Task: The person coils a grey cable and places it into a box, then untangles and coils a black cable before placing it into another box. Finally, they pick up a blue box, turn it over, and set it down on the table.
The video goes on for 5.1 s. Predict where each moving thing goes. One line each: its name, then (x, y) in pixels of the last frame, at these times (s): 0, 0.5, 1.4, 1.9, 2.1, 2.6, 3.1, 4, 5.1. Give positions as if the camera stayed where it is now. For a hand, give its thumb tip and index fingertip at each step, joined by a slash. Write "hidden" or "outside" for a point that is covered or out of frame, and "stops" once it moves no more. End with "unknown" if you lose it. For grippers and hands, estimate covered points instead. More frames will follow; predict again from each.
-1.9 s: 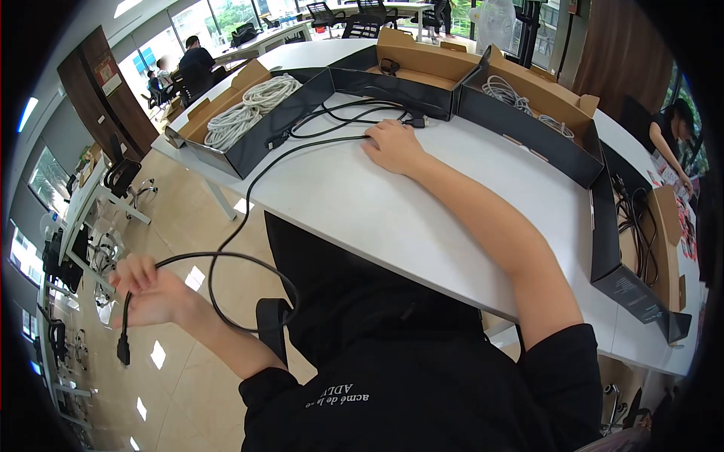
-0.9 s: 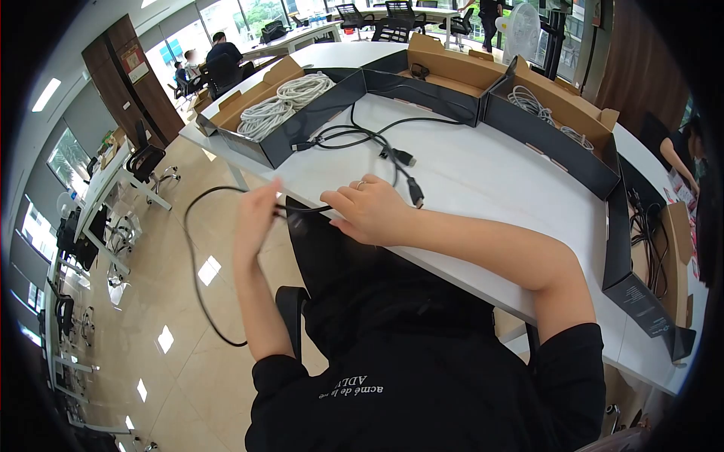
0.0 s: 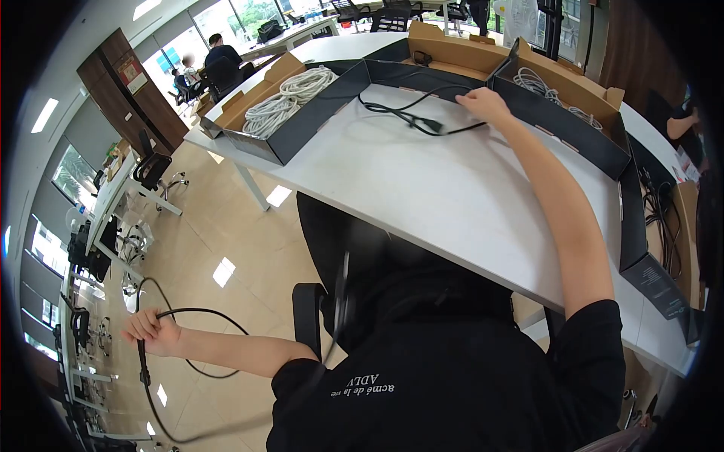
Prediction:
black HDMI cable: (187, 311) (232, 230) (385, 179) (478, 91) (474, 90) (444, 162) (470, 163) (361, 187) (415, 143)
black cable with tag: (419, 119) (436, 121) stops
left hand: (119, 330)/(139, 339) (181, 201)/(201, 215) (214, 197)/(296, 142) (407, 217)/(398, 210) (346, 202)/(334, 206) (292, 217)/(285, 220) (278, 194)/(245, 173) (227, 211)/(253, 257) (114, 381)/(140, 384)
right hand: (457, 101)/(465, 103) (351, 193)/(321, 131) outside outside outside (439, 70)/(456, 28) (346, 289)/(362, 261) (360, 269)/(365, 259) (519, 19)/(532, 15)

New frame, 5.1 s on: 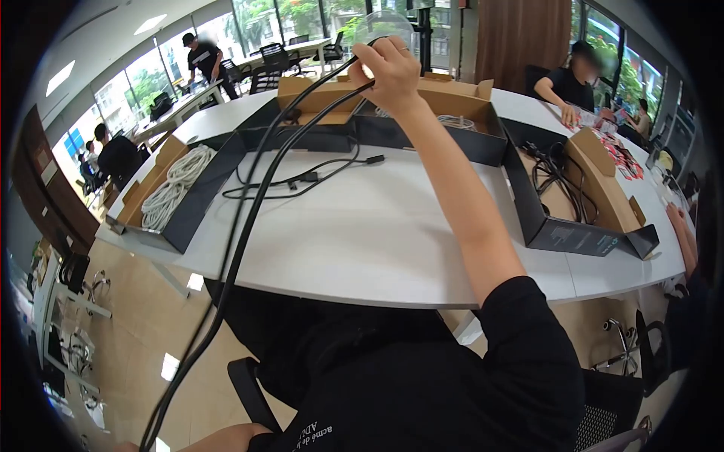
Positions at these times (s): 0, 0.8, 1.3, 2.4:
black HDMI cable: (247, 226) (367, 339) (355, 290) (276, 352)
right hand: (354, 58)/(364, 49) (257, 296)/(245, 287) (246, 284)/(222, 275) (264, 345)/(251, 358)

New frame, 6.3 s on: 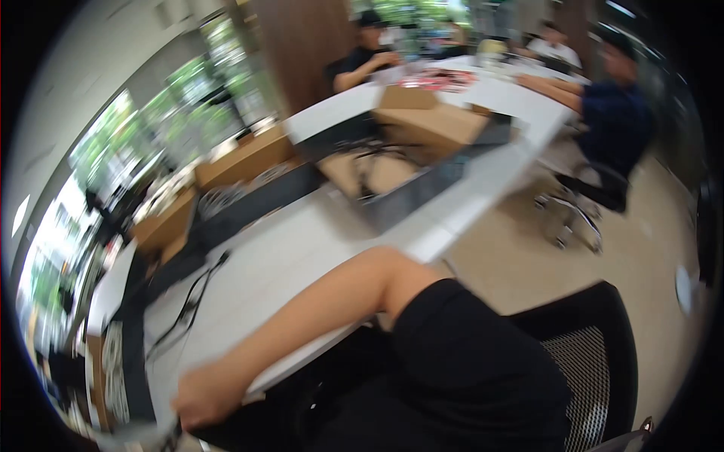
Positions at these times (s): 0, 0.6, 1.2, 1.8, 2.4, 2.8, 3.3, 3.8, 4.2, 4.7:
black HDMI cable: (179, 427) (100, 303) (130, 219) (154, 262) (146, 271) stops
black cable with tag: (190, 305) (190, 305) (190, 305) (190, 305) (190, 305) (187, 315) (186, 384) (200, 408) (214, 421) (176, 408)
left hand: outside (146, 425)/(148, 405) (151, 422)/(152, 411) (151, 422)/(152, 414) (155, 427)/(154, 414) (159, 424)/(162, 409) (167, 418)/(170, 406) (155, 444)/(152, 434) (173, 448)/(173, 441) outside
right hand: (194, 428)/(198, 415) (111, 282)/(117, 267) (139, 211)/(150, 205) (166, 256)/(175, 247) (154, 264)/(152, 256) (194, 323)/(184, 311) (211, 394)/(210, 392) (187, 392)/(187, 384) (240, 405)/(226, 390) (168, 374)/(163, 364)

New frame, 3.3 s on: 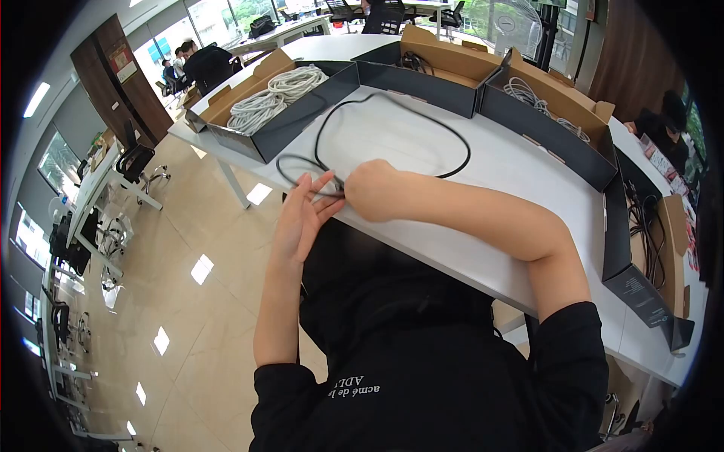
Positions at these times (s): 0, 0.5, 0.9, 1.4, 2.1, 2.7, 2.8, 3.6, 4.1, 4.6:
black cable with tag: (345, 169) (333, 199) (326, 218) (317, 177) (318, 138) (389, 279) (396, 300) (423, 329) (414, 262) (395, 284)
left hand: (306, 178)/(319, 171) (247, 179)/(257, 169) (254, 194)/(263, 190) (203, 192)/(205, 183) (138, 254)/(147, 245) (160, 384)/(151, 364) (165, 394)/(159, 383) (136, 273)/(165, 262) (287, 204)/(319, 202) (280, 181)/(295, 185)
right hand: (370, 206)/(369, 202) (369, 187)/(374, 179) (392, 248)/(398, 224) (402, 162)/(407, 148) (525, 13)/outside (649, 78)/(647, 71) (652, 86)/(648, 76) (605, 21)/outside (312, 216)/(276, 214) (320, 238)/(286, 244)

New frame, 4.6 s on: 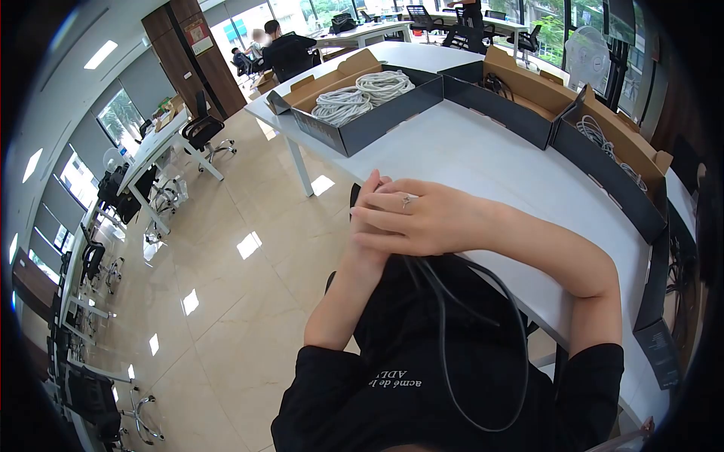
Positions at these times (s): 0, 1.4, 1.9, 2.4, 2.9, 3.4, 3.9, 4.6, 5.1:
black cable with tag: (452, 294) (321, 261) (341, 228) (427, 128) (452, 128) (455, 161) (496, 63) (496, 101) (481, 73)
left hand: (370, 174)/(384, 181) (209, 217)/(223, 229) (219, 179)/(228, 187) (392, 67)/(392, 72) (409, 98)/(396, 87) (425, 134)/(418, 131) (459, 45)/(455, 50) (477, 89)/(466, 81) (346, 64)/(360, 71)
right hand: (401, 235)/(370, 233) (373, 299)/(358, 271) (412, 274)/(402, 267) (441, 168)/(438, 181) (482, 144)/(475, 152) (474, 171)/(467, 176) (514, 72)/(516, 77) (526, 104)/(536, 96) (319, 139)/(332, 136)

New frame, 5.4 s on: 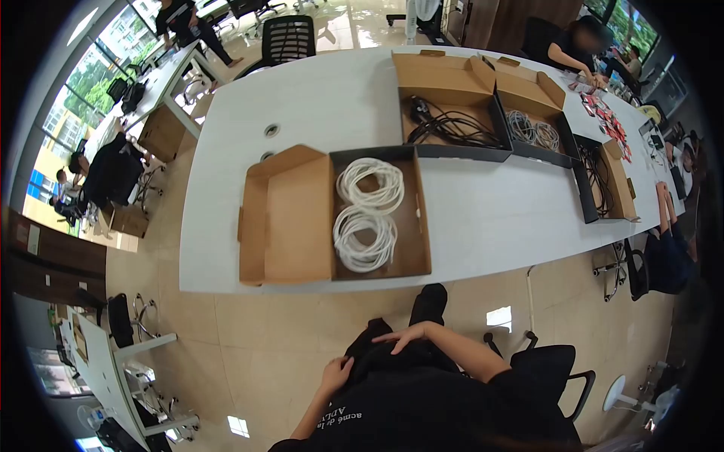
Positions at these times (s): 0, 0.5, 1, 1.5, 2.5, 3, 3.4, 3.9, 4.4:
blue cardboard box of white cables: (362, 215) (362, 215) (362, 215) (362, 215) (366, 223) (404, 226) (450, 214) (464, 220) (469, 232)
left hand: (354, 359)/(350, 360) (347, 364)/(347, 369) (359, 354)/(354, 361) (398, 312)/(389, 319) (284, 288)/(301, 266) (348, 252)/(327, 235) (362, 167)/(379, 156) (407, 165)/(417, 163) (415, 185)/(415, 189)
right hand: (394, 355)/(376, 343) (417, 377)/(402, 369) (417, 373)/(404, 360) (506, 366)/(498, 351) (432, 227)/(430, 206) (452, 290)/(464, 276) (522, 259)/(521, 257) (535, 200)/(527, 194) (542, 215)/(540, 204)

